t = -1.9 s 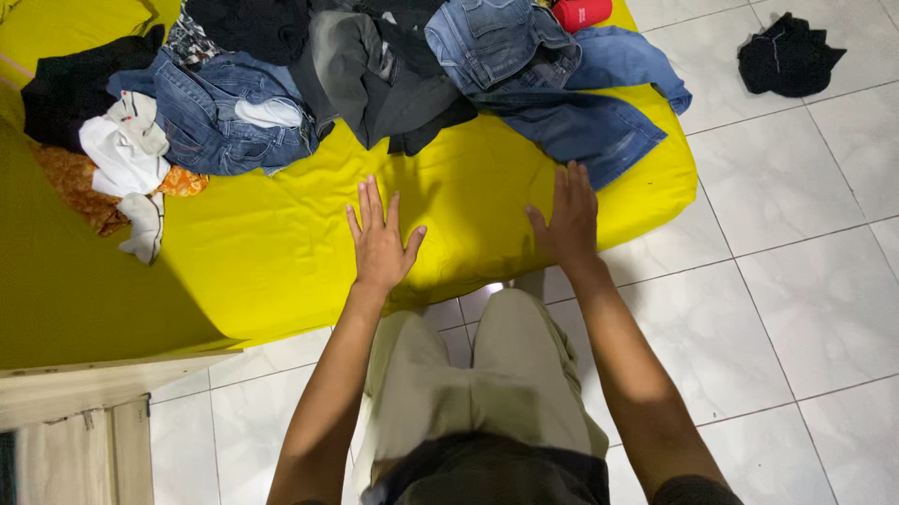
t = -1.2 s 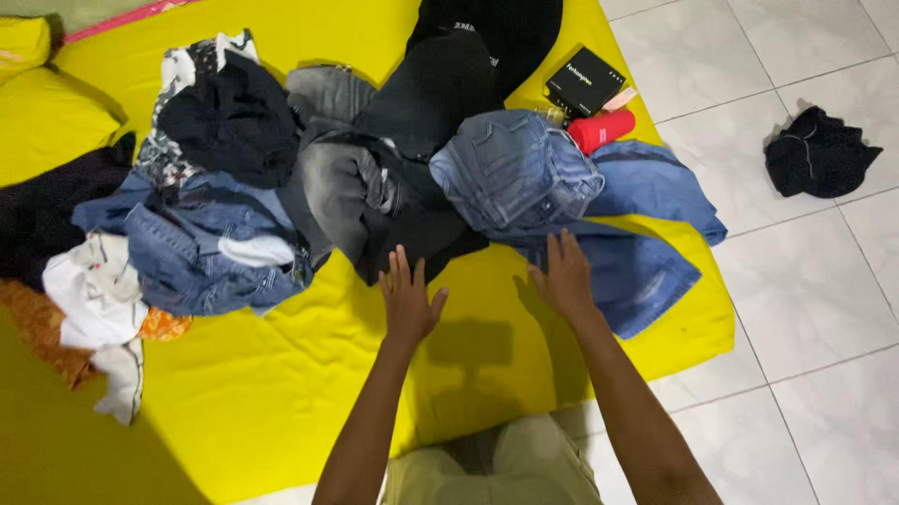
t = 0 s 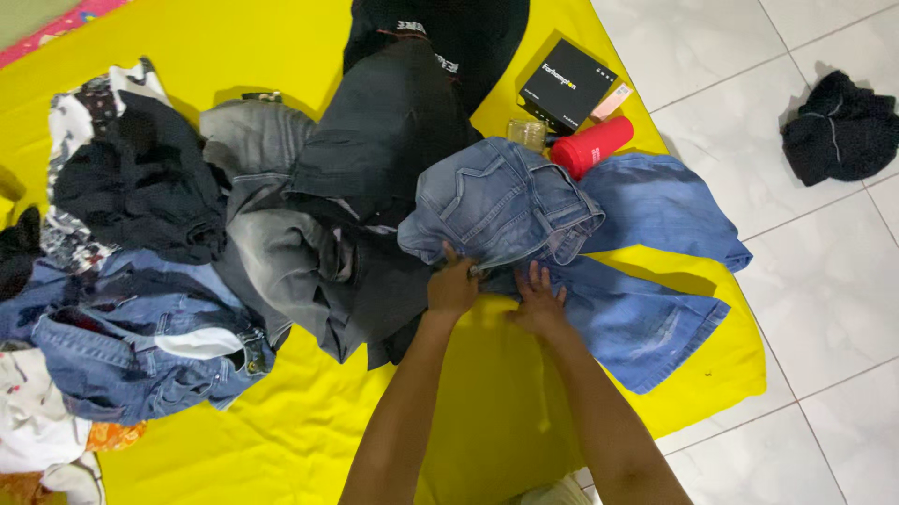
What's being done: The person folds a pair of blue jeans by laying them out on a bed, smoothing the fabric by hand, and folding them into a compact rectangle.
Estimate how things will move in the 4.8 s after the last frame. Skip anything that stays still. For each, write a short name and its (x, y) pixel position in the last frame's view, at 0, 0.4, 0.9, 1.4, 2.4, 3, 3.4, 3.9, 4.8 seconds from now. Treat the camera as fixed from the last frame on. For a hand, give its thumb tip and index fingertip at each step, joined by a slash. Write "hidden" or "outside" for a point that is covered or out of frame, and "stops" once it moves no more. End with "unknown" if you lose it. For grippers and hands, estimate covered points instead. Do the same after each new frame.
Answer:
light blue faded jeans: (534, 231) (531, 273) (546, 353) (534, 476) outside outside outside outside outside
left hand: (476, 276)/(475, 263) (460, 354)/(446, 338) (437, 480)/(431, 481) outside outside outside outside outside outside
right hand: (505, 318)/(518, 272) (506, 325)/(522, 285) (562, 395)/(584, 361) (571, 488)/(560, 460) outside outside (519, 501)/(496, 491) (526, 429)/(515, 402) outside

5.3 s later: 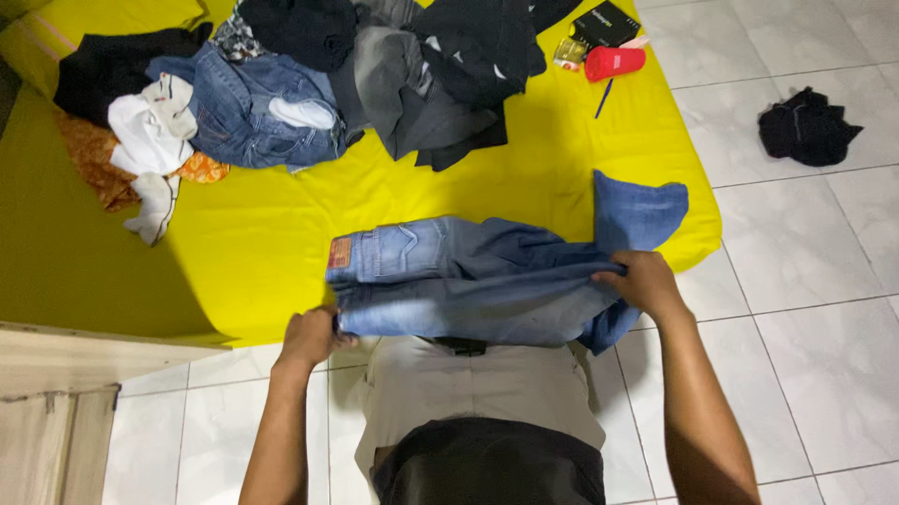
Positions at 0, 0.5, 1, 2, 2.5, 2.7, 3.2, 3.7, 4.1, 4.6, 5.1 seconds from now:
light blue faded jeans: (492, 281) (487, 274) (420, 332) (478, 332) (461, 296) (411, 291) (450, 292) (452, 288) (452, 299) (494, 299) (507, 270)
left hand: (351, 343)/(337, 326) (339, 290)/(325, 291) (242, 298)/(215, 299) (283, 308)/(270, 305) (367, 259)/(345, 224) (493, 290)/(493, 267) (420, 255)/(414, 248) (351, 242)/(348, 244) (375, 266)/(368, 259) (474, 308)/(472, 296) (411, 234)/(411, 233)
right hand: (596, 276)/(615, 269) (608, 277)/(619, 282) (522, 333)/(524, 326) (642, 301)/(647, 285) (571, 268)/(568, 258) (506, 281)/(504, 267) (518, 287)/(526, 284) (562, 283)/(562, 273) (596, 256)/(601, 256) unknown

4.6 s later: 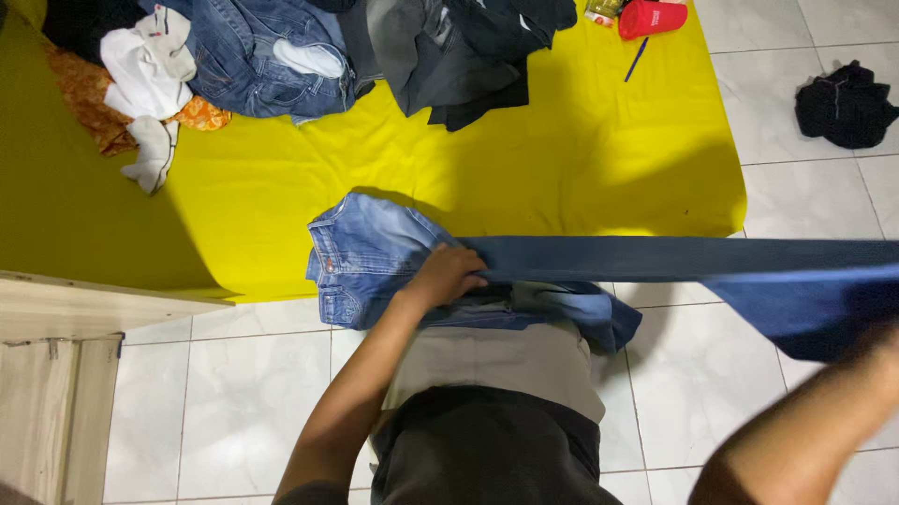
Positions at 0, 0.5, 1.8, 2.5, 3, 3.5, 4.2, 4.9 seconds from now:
light blue faded jeans: (506, 274) (523, 245) (471, 293) (473, 279) (485, 288) (475, 297) (491, 310) (428, 199)
left hand: (484, 282)/(482, 269) (422, 201)/(422, 200) (393, 306)/(383, 292) (291, 282)/(282, 269) (176, 261)/(150, 265) (49, 306)/(10, 306) (209, 331)/(180, 318) (242, 183)/(219, 188)

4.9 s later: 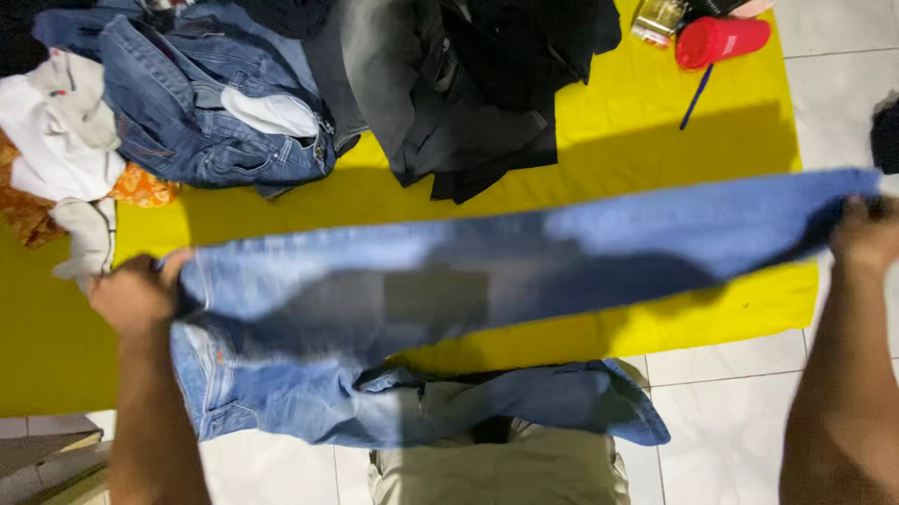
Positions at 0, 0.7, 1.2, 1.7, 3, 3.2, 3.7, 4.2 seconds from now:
light blue faded jeans: (435, 295) (436, 282) (435, 271) (435, 276) (456, 270) (463, 265) stops
dark grey faded jeans: (407, 84) (407, 84) (407, 84) (405, 54) (391, 39) stops
left hand: (181, 265)/(151, 272) (370, 206)/(359, 190) (386, 188)/(380, 187) (441, 170)/(419, 172) (514, 134)/(498, 110) (534, 182)/(534, 143) (523, 151)/(511, 149) (517, 149)/(504, 148)
right hand: (852, 187)/(865, 188) (700, 194)/(734, 187) (748, 188)/(745, 195) (722, 184)/(741, 188) (723, 162)/(752, 152) (604, 196)/(623, 160) (641, 162)/(658, 132) (602, 182)/(612, 141)

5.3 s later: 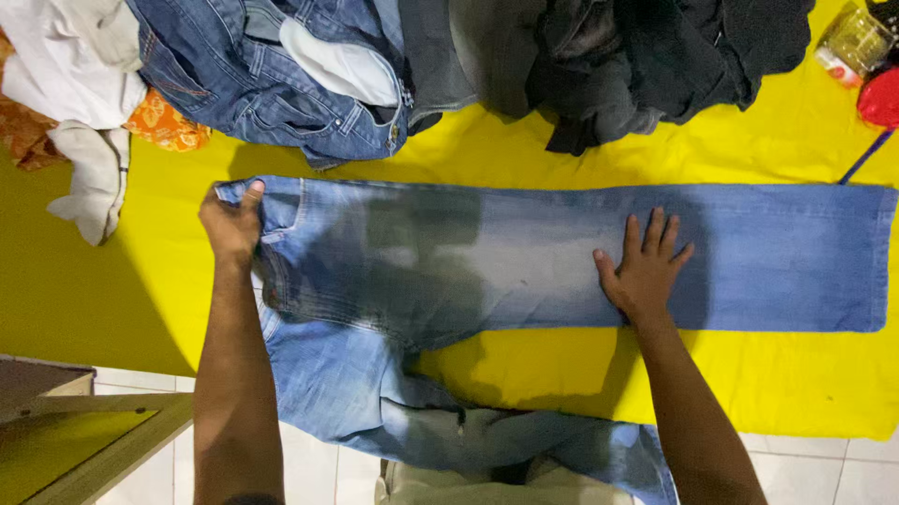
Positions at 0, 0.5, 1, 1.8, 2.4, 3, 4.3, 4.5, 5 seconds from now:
light blue faded jeans: (435, 302) (470, 296) (470, 296) (475, 285) (457, 265) stops
left hand: (268, 187)/(250, 180) (462, 349)/(456, 291) (448, 339)/(461, 283) (543, 199)/(522, 190) (551, 244)/(537, 200) (385, 287)/(342, 258) (343, 211)/(306, 182) (340, 206)/(314, 189) (307, 185)/(250, 168)
right hand: (599, 253)/(634, 221) (502, 308)/(511, 264) (732, 270)/(774, 242) (841, 221)/(898, 189) (684, 307)/(717, 263) (737, 333)/(795, 320) (627, 305)/(674, 284) (630, 303)/(676, 281) (511, 240)/(535, 199)

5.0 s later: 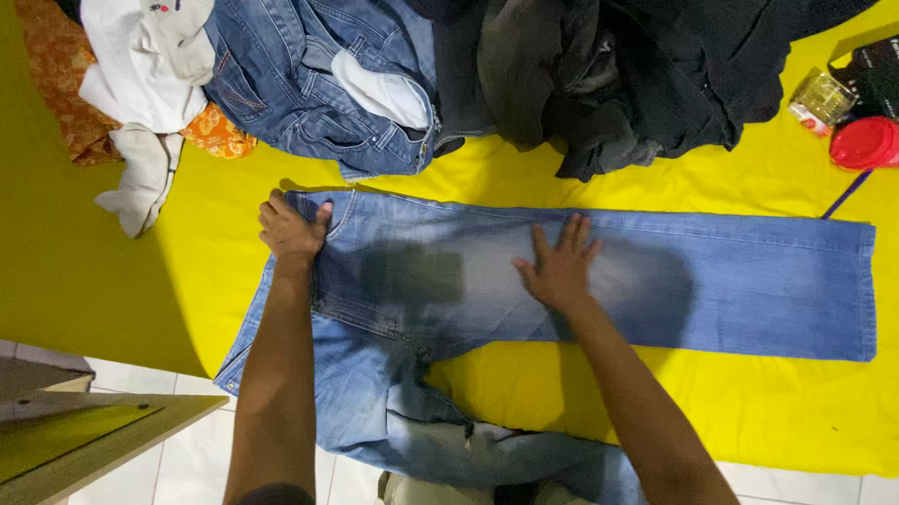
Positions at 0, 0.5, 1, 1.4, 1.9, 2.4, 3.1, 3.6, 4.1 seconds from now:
light blue faded jeans: (457, 302) (456, 301) (456, 301) (456, 301) (469, 285) (464, 309) (463, 435) (448, 413) (444, 401)
left hand: (331, 208)/(281, 190) (319, 183)/(286, 164) (421, 251)/(410, 198) (400, 308)/(363, 271) (391, 455)/(396, 452) (369, 475)/(392, 456) outside/(372, 502) outside outside
right hand: (517, 262)/(538, 226) (482, 236)/(524, 197) (488, 316)/(510, 270) (563, 455)/(576, 417) outside outside outside outside outside

